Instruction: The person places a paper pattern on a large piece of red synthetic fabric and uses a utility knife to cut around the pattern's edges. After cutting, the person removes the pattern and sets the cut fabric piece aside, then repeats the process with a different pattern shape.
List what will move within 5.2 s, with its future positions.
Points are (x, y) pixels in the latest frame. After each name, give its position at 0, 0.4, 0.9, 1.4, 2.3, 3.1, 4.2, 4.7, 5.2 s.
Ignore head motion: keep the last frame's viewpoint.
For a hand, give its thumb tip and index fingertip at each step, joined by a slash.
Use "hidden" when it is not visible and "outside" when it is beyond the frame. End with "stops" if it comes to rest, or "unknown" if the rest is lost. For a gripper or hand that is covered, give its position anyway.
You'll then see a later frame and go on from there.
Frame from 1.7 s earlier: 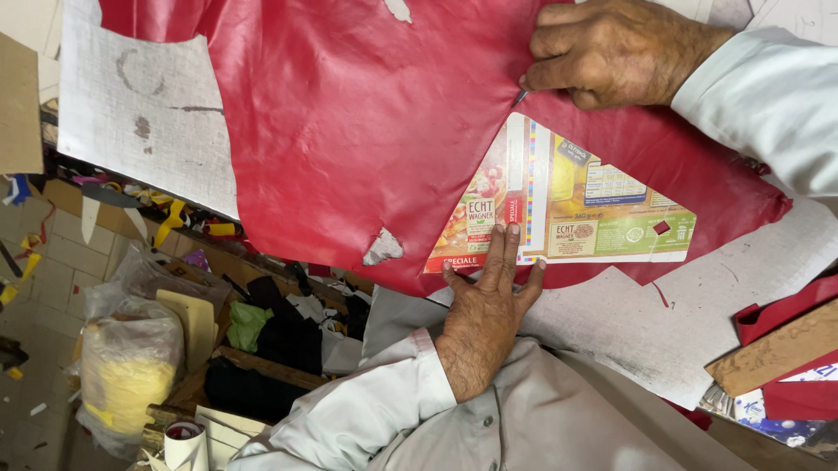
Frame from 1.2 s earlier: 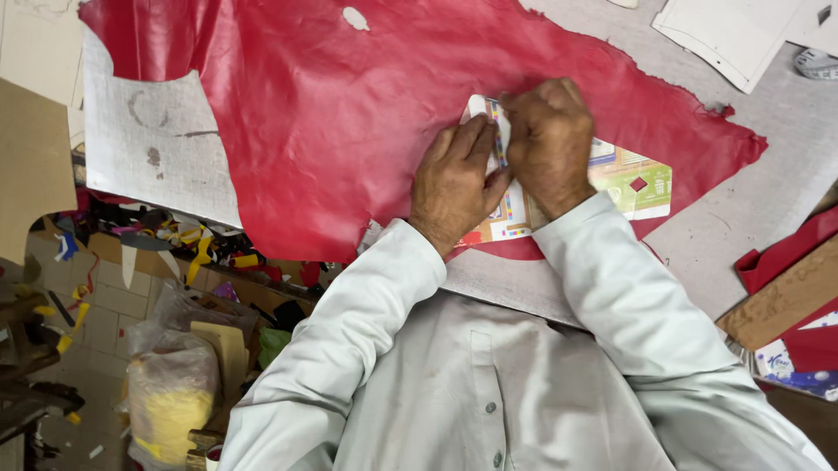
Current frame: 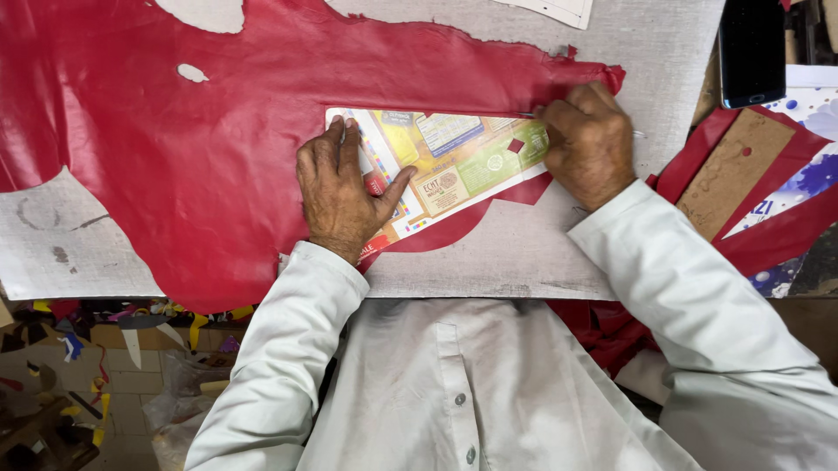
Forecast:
teal utility knife: (540, 114) (677, 116) (551, 171) (551, 166) (560, 131) (561, 226) (495, 199) (634, 143) (629, 124)
colorful printed cardboard pattern: (432, 164) (432, 164) (436, 155) (436, 153) (415, 142) (433, 155) stops
left hand: (409, 171)/(348, 123) (420, 165)/(372, 120) (394, 183)/(363, 135) (396, 182)/(363, 133) (484, 159)/(545, 113) (344, 224)/(372, 189) (359, 237)/(387, 174) (353, 229)/(389, 180) (343, 234)/(388, 180)
right hand: (558, 121)/(542, 115) (701, 133)/(691, 124) (537, 172)/(548, 144) (539, 171)/(550, 146) (562, 140)/(558, 119) (563, 262)/(535, 236) (431, 241)/(400, 231) (561, 184)/(522, 173) (529, 212)/(502, 202)

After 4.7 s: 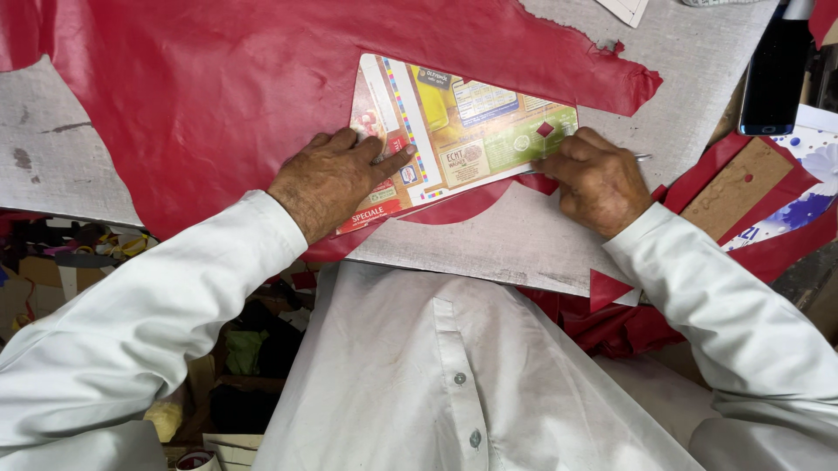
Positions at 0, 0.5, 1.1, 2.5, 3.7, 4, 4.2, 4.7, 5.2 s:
teal utility knife: (636, 157) (641, 136) (650, 102) (648, 51) stops
colorful printed cardboard pattern: (452, 131) (452, 131) (452, 131) (456, 131) (542, 155) (524, 152) (520, 150) (503, 153) (622, 107)
large red fabric sheet: (242, 85) (242, 85) (242, 85) (242, 85) (220, 48) (230, 63) (226, 70) (232, 51) (220, 47)
cut red fabric panel: hidden hidden hidden hidden (453, 77) (461, 70) (466, 66) (466, 60) outside
left hand: (360, 194)/(406, 149) (349, 198)/(405, 149) (346, 198)/(421, 129) (333, 231)/(397, 87) (379, 213)/(389, 86) (366, 204)/(355, 196) (363, 192)/(366, 177) (368, 187)/(368, 181) (373, 197)/(373, 183)
right hand: (572, 182)/(538, 165) (544, 202)/(520, 188) (566, 77)/(573, 67) (514, 130)/(576, 95) (633, 147)/(648, 131) (601, 125)/(608, 109) (593, 127)/(602, 112) (584, 126)/(597, 106) (700, 58)/(715, 13)

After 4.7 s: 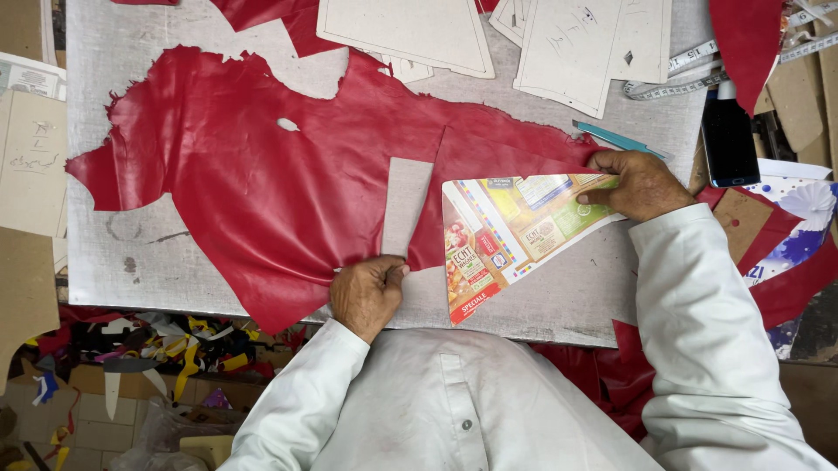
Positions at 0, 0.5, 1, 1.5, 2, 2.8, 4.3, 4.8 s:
colorful printed cardboard pattern: (513, 229) (599, 183) hidden hidden hidden hidden hidden hidden
large red fabric sheet: (295, 177) (288, 175) (278, 175) (289, 183) (477, 167) (487, 196) (474, 209) (474, 186)
cut red fabric panel: (471, 164) (537, 121) (499, 20) stops
left hand: (401, 268)/(401, 263) (406, 276)/(405, 264) (250, 228)/(187, 214) (140, 130)/(90, 94) unknown
right hand: (577, 200)/(586, 184) (647, 145)/(649, 115) (527, 123)/(543, 80) (485, 202)/(496, 197) (618, 372)/(630, 377) (582, 301)/(618, 282) (381, 255)/(392, 178) (470, 238)/(518, 175)

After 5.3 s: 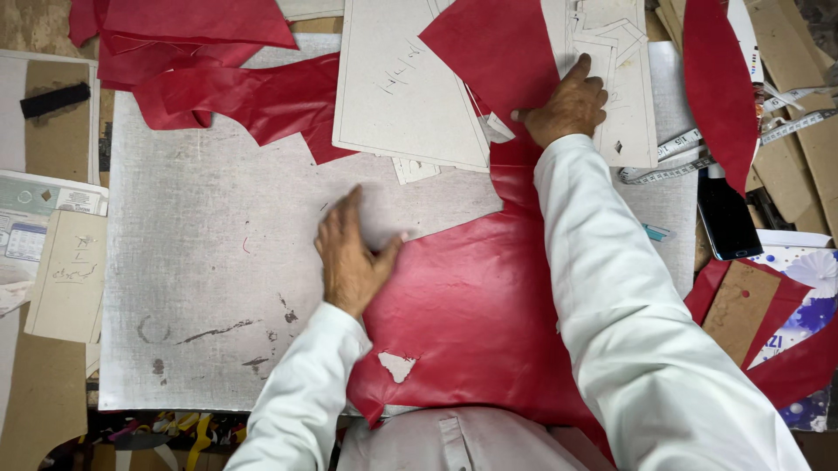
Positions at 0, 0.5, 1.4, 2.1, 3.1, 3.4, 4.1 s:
cut red fabric panel: (495, 52) (676, 26) (424, 99) (371, 158) stops
large white paper pattern: (399, 79) (402, 73) (173, 217) (334, 257) (493, 284) (492, 288) (474, 292)
left hand: (413, 234)/(359, 182) (393, 129)/(333, 94) (181, 296)/(143, 278) (371, 328)/(367, 307) (355, 281)/(354, 243) (353, 290)/(355, 251) (364, 300)/(367, 269)
right hand: (506, 112)/(593, 43) outside (442, 140)/(468, 80) (425, 332)/(425, 300) (556, 319)/(567, 311) (552, 321)/(561, 313) (526, 379)/(545, 355)

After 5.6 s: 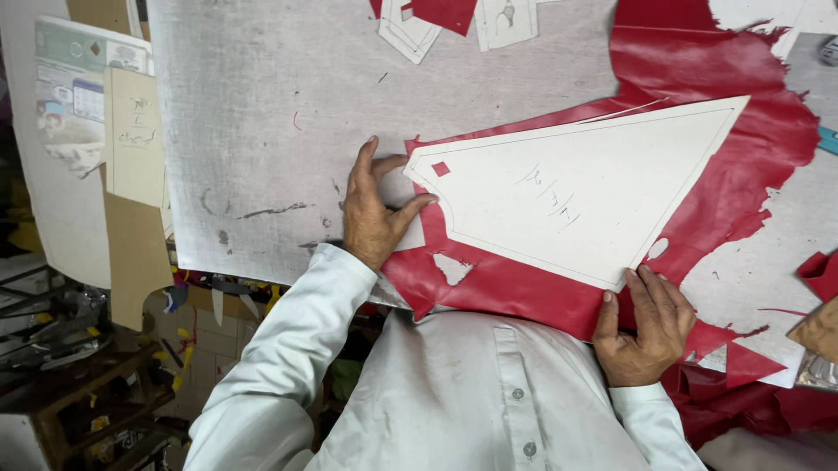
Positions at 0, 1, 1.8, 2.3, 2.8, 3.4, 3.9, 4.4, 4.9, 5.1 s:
large red fabric sheet: (668, 235) (668, 235) (668, 235) (685, 222) (686, 225) (698, 222) (697, 229) stops
large white paper pattern: (570, 187) (557, 197) (557, 195) (558, 183) (558, 183) (558, 183) (549, 190) (551, 194) (540, 189) (540, 192)
left hand: (433, 201)/(370, 139) (432, 204)/(367, 141) (525, 245)/(551, 230) (570, 247)/(640, 246) (569, 251)/(640, 246) (571, 250)/(637, 245) (521, 261)/(549, 213) (423, 206)/(432, 164) (423, 191)/(436, 154) (422, 193)/(437, 159)
right hand: (613, 292)/(632, 272) (608, 297)/(625, 281) (656, 277)/(749, 262) (659, 265)/(699, 252) (648, 263)/(720, 247) (658, 234)/(796, 210) (576, 302)/(613, 278) (592, 295)/(628, 276) (598, 292)/(631, 275) (600, 294)/(635, 276)

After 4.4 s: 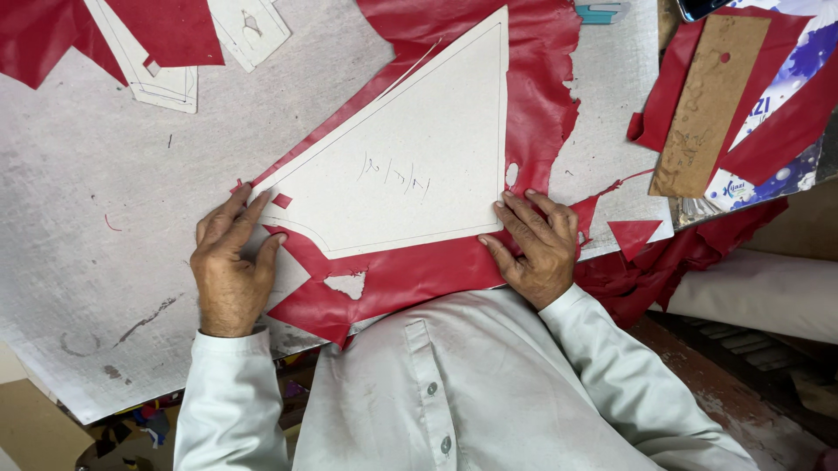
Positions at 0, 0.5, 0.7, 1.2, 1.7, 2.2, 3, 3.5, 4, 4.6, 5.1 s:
large white paper pattern: (406, 164) (395, 164) (396, 166) (401, 165) (400, 159) (415, 148) (413, 152) (412, 152) (407, 151) (405, 152) (404, 162)
left hand: (286, 237)/(267, 194) (275, 223)/(264, 184) (277, 226)/(270, 187) (273, 224)/(275, 198) (270, 222)/(279, 198) (273, 224)/(250, 189) (246, 207)/(220, 184) (254, 204)/(228, 201) (239, 214)/(203, 214) (248, 217)/(225, 209) (251, 211)/(232, 203)
right hand: (482, 237)/(500, 205) (485, 232)/(501, 204) (487, 233)/(504, 203) (491, 232)/(502, 203) (400, 231)/(400, 200) (280, 218)/(268, 174) (302, 211)/(273, 177) (308, 210)/(282, 183) (290, 216)/(274, 177) (321, 192)/(304, 159) (668, 19)/outside

